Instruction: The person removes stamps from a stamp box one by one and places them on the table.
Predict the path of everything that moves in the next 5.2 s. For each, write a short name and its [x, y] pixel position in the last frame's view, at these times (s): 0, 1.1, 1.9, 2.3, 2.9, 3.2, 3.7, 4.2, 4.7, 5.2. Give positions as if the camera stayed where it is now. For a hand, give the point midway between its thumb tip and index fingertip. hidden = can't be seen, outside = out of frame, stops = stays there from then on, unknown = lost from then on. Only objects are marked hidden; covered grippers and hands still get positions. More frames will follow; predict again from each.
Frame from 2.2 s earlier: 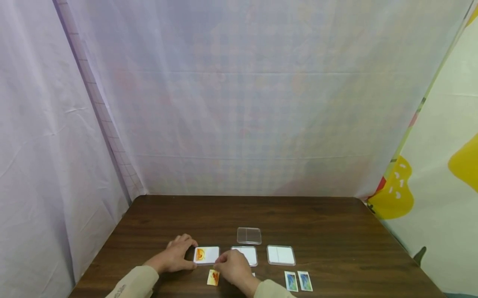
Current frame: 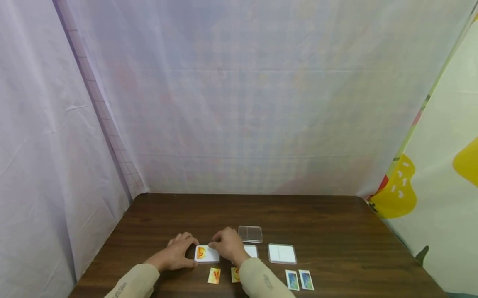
orange and yellow stamp: [201, 252] [202, 253] [207, 249] [209, 246] [212, 245] [211, 244] [214, 242] [210, 248] [203, 265] [198, 275]
right hand: [219, 240] [215, 245] [220, 242] [222, 239] [224, 237] [224, 237] [225, 236] [222, 241] [214, 256] [210, 266]

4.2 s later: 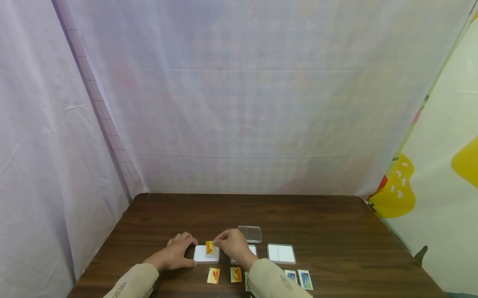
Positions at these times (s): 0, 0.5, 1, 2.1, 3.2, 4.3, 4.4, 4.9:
orange and yellow stamp: [210, 248] [202, 265] [198, 275] stops
right hand: [222, 241] [213, 256] [210, 266] [213, 256] [250, 231] [266, 230] stops

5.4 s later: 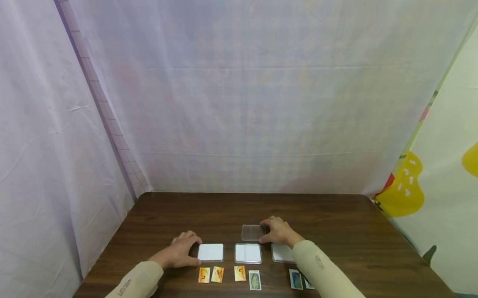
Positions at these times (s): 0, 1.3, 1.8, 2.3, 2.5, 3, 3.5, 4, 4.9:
clear plastic box lid: [253, 233] [241, 233] [229, 237] [221, 241] [217, 243] [212, 248] [211, 251] stops
left hand: [209, 251] [222, 235] [226, 234] [220, 239] [218, 241] [213, 246] [211, 249] stops
right hand: [267, 231] [255, 231] [243, 236] [235, 239] [232, 242] [229, 246] [226, 249] stops

